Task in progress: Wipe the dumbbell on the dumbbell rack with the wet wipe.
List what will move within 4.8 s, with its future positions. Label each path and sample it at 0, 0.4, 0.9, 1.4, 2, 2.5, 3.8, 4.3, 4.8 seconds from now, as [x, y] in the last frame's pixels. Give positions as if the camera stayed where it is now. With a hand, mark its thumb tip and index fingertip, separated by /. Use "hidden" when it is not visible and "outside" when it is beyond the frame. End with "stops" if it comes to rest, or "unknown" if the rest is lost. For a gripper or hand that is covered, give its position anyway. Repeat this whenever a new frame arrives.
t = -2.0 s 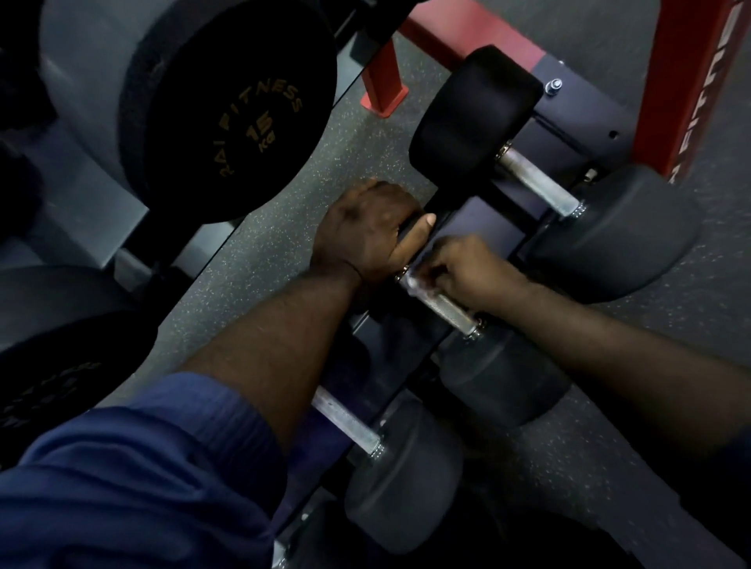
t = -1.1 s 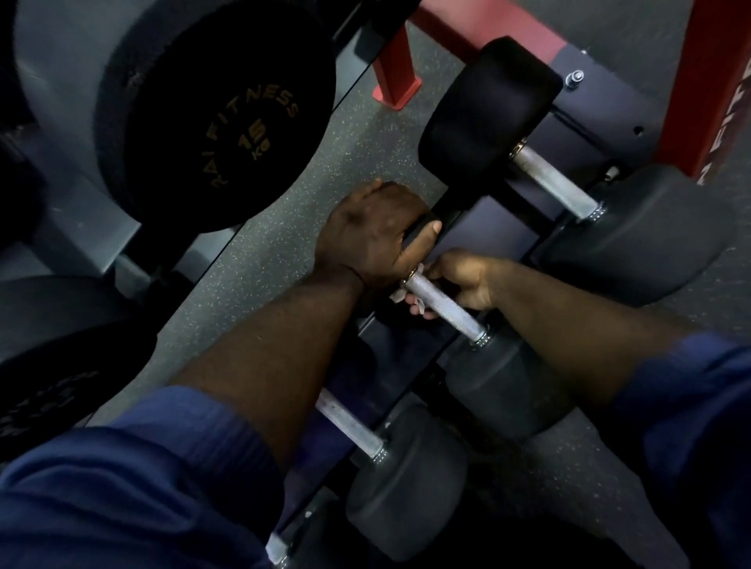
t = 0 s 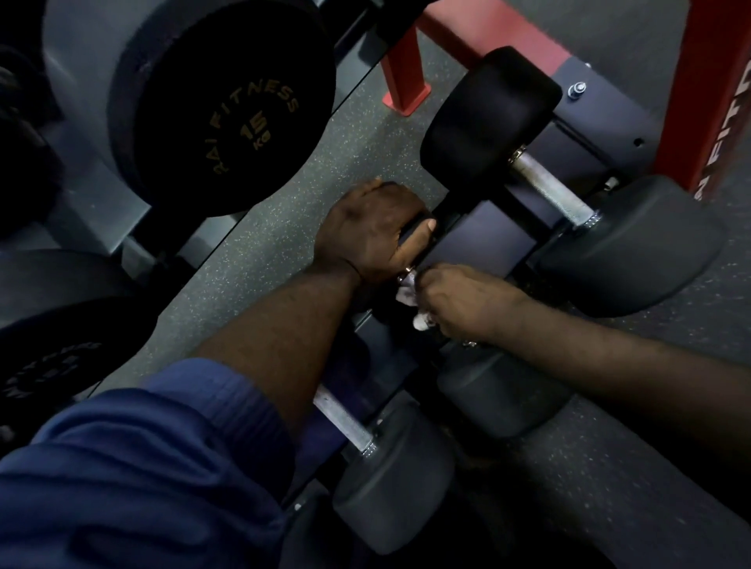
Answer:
crumpled white wet wipe: [412, 300] [437, 321] [473, 316] [458, 307] [455, 301] [455, 317] [440, 363] [432, 364] [425, 366]
right hand: [424, 316]/[426, 309] [452, 333]/[454, 323] [483, 302]/[477, 310] [463, 306]/[471, 298] [463, 303]/[465, 286] [473, 303]/[475, 285] [446, 351]/[454, 344] unknown

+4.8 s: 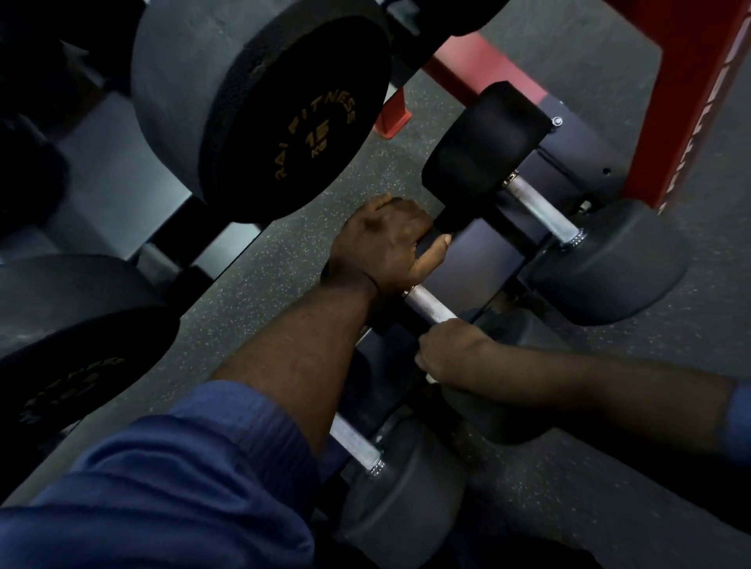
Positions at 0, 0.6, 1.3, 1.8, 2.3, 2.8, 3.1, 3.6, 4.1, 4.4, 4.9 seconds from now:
crumpled white wet wipe: [431, 378] [438, 333] [428, 288] [408, 306] [404, 317] [413, 319] [420, 320] [451, 344] [480, 321] [484, 328] [484, 287]
right hand: [432, 367]/[435, 359] [436, 325]/[428, 325] [435, 290]/[434, 294] [417, 302]/[422, 294] [416, 309]/[423, 301] [389, 298]/[398, 290] [392, 312]/[397, 300] [443, 362]/[462, 351] [487, 335]/[478, 327] [482, 344]/[480, 334] [476, 295]/[474, 283]

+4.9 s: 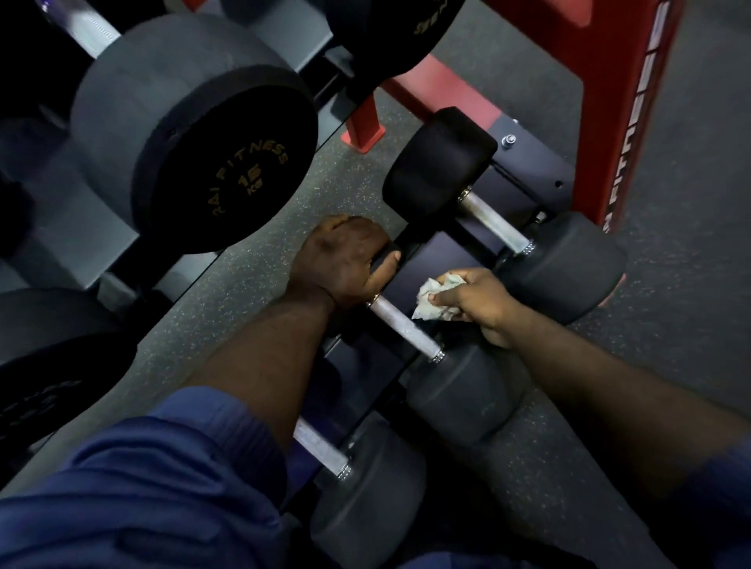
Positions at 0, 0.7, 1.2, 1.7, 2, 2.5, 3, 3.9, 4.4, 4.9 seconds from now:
crumpled white wet wipe: [439, 298] [452, 291] [511, 200] [484, 183] [469, 197] [471, 201] [471, 197] [467, 200] [451, 213] [461, 205]
left hand: [391, 252]/[379, 251] [399, 260]/[379, 252] [502, 161]/[490, 139] [480, 135]/[475, 127] stops
right hand: [432, 305]/[430, 294] [442, 295]/[435, 287] [539, 194]/[513, 184] [476, 191]/[479, 189] [482, 189]/[482, 188] [477, 190]/[478, 196] [485, 199]/[489, 182] [473, 199]/[481, 190] [448, 231]/[451, 228] [451, 230]/[451, 225]

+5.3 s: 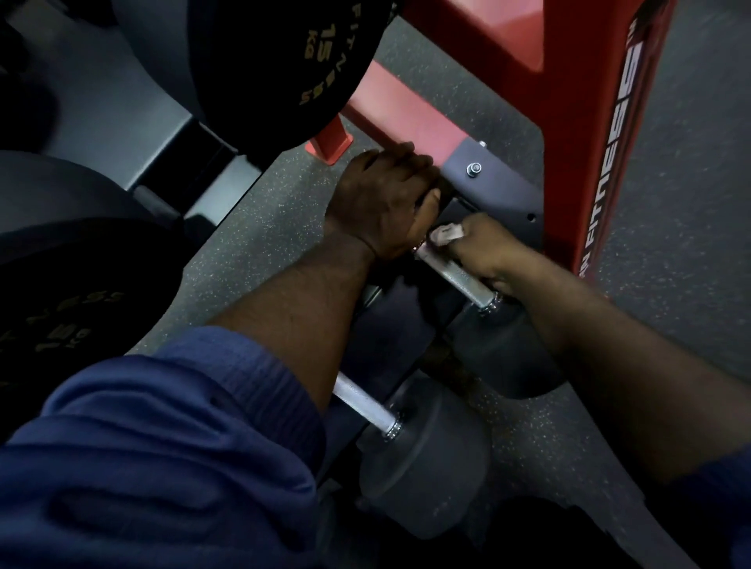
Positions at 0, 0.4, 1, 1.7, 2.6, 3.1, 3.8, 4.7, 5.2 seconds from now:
crumpled white wet wipe: [447, 235] [477, 226] [472, 232] [468, 241] [459, 249] [440, 246] [481, 284] [473, 301] [500, 283]
right hand: [432, 243]/[440, 255] [458, 232]/[457, 225] [456, 236]/[447, 233] [439, 257]/[460, 242] [454, 260]/[454, 233] [455, 239]/[452, 239] [487, 281]/[481, 278] [491, 279]/[477, 285] [522, 275]/[496, 282]

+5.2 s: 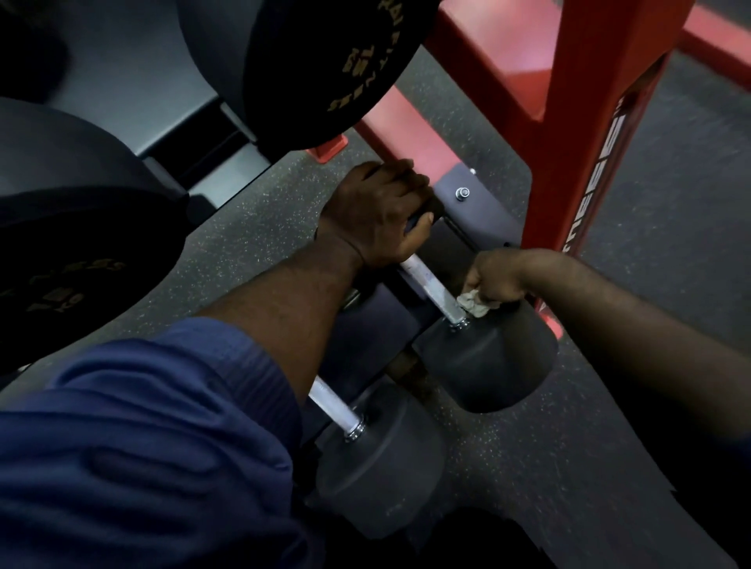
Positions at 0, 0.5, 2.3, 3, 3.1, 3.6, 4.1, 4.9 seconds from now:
crumpled white wet wipe: [474, 303] [453, 293] hidden [403, 284] [427, 293] [429, 262] [405, 277] [431, 302]
right hand: [495, 298]/[470, 301] [468, 304]/[462, 294] [419, 336]/[423, 340] [428, 291]/[422, 288] [441, 295]/[441, 293] [421, 264]/[434, 269] [427, 260]/[414, 266] [442, 306]/[437, 304]

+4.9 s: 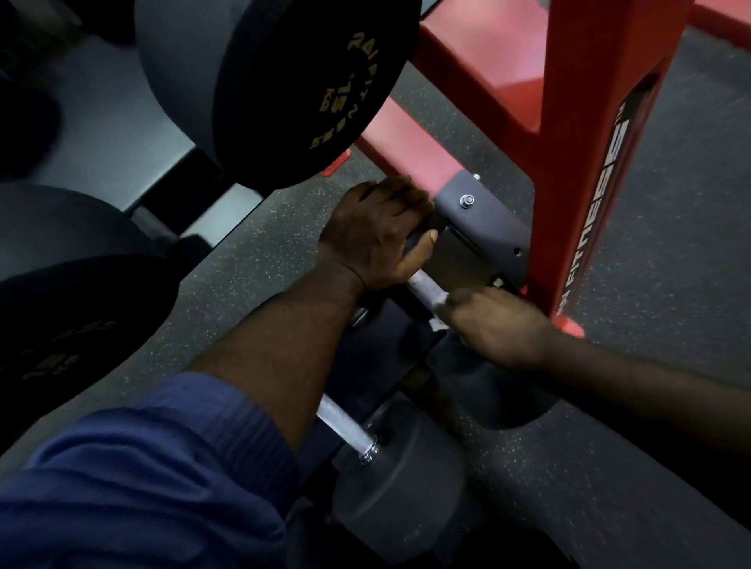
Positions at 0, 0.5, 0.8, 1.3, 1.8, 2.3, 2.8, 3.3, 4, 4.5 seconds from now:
crumpled white wet wipe: [439, 319] [438, 322] [458, 334] [476, 315] [451, 299] [444, 283] [446, 305] [456, 296] [447, 302] [708, 250]
left hand: [427, 227]/[422, 202] [428, 229]/[421, 203] [428, 232]/[421, 204] [426, 232]/[424, 201] [424, 232]/[422, 201] [424, 234]/[421, 211] [423, 231]/[415, 225] [423, 233]/[419, 226] [428, 239]/[433, 203] [549, 238]/[539, 279]
right hand: [450, 324]/[445, 321] [442, 318]/[447, 309] [462, 337]/[464, 328] [486, 310]/[483, 314] [472, 308]/[465, 310] [420, 302]/[431, 290] [455, 311]/[460, 298] [452, 305]/[454, 287] [448, 293]/[443, 279] [703, 257]/[672, 238]

